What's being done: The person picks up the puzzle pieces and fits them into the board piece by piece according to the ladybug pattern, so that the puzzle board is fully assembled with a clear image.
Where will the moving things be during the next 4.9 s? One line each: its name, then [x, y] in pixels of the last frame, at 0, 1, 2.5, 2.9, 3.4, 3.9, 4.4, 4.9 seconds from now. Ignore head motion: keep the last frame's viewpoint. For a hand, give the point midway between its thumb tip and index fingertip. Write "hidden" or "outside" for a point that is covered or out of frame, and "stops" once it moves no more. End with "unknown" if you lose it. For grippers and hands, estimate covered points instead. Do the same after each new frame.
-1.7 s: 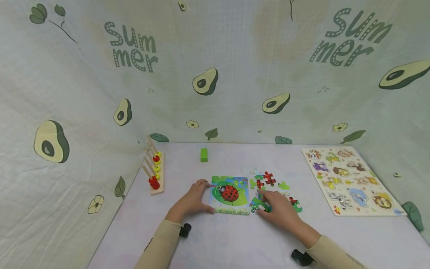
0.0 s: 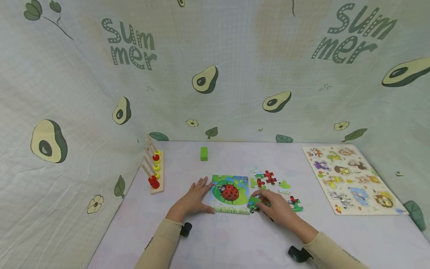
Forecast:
green corner puzzle piece: [254, 202] [246, 192] [218, 179] stops
right hand: [256, 203] [249, 192] [222, 180] [221, 181] [220, 183] stops

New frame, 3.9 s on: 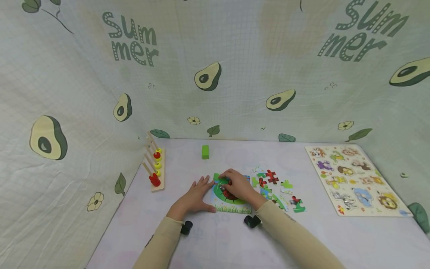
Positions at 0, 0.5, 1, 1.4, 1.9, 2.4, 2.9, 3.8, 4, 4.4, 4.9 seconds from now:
right hand: [221, 184] [222, 183] [221, 183] [223, 182] [228, 183] [236, 184] [248, 186] [266, 193] [269, 197] [271, 205] [272, 210]

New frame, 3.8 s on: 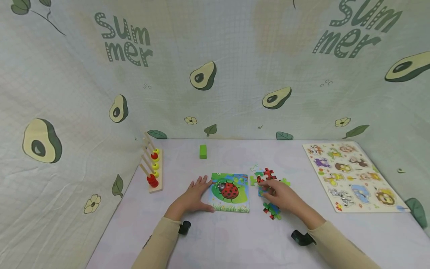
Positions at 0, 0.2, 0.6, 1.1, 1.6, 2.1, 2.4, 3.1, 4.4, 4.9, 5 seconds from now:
blue and green edge puzzle piece: [271, 208] [271, 208] [271, 208] [271, 207] [271, 207] [269, 205] [267, 202] [268, 193] [262, 184] [253, 182] [250, 182]
right hand: [264, 192] [266, 195] [268, 204] [270, 208] [269, 212] [268, 209] [268, 205] [271, 195] [267, 187] [259, 185] [256, 184]

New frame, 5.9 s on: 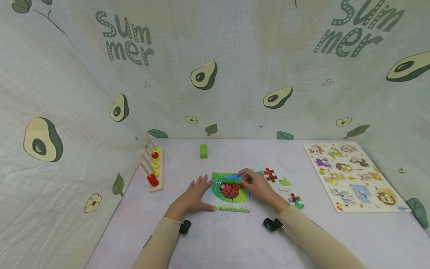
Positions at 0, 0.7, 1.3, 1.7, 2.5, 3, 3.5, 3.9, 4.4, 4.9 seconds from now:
right hand: [239, 181] [232, 180] [232, 180] [231, 181] stops

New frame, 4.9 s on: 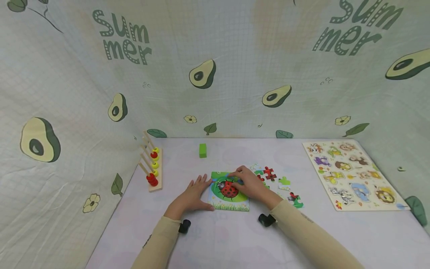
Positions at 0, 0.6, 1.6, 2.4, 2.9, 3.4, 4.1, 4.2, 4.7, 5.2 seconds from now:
right hand: [231, 183] [238, 185] [259, 186] [267, 188] stops

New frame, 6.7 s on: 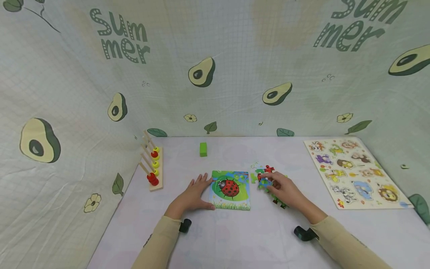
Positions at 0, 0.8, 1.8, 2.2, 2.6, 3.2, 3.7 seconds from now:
blue puzzle piece with green patches: [265, 183] [260, 183] [247, 179] [241, 178] stops
right hand: [266, 185] [263, 185] [250, 179] [244, 179] [242, 178] stops

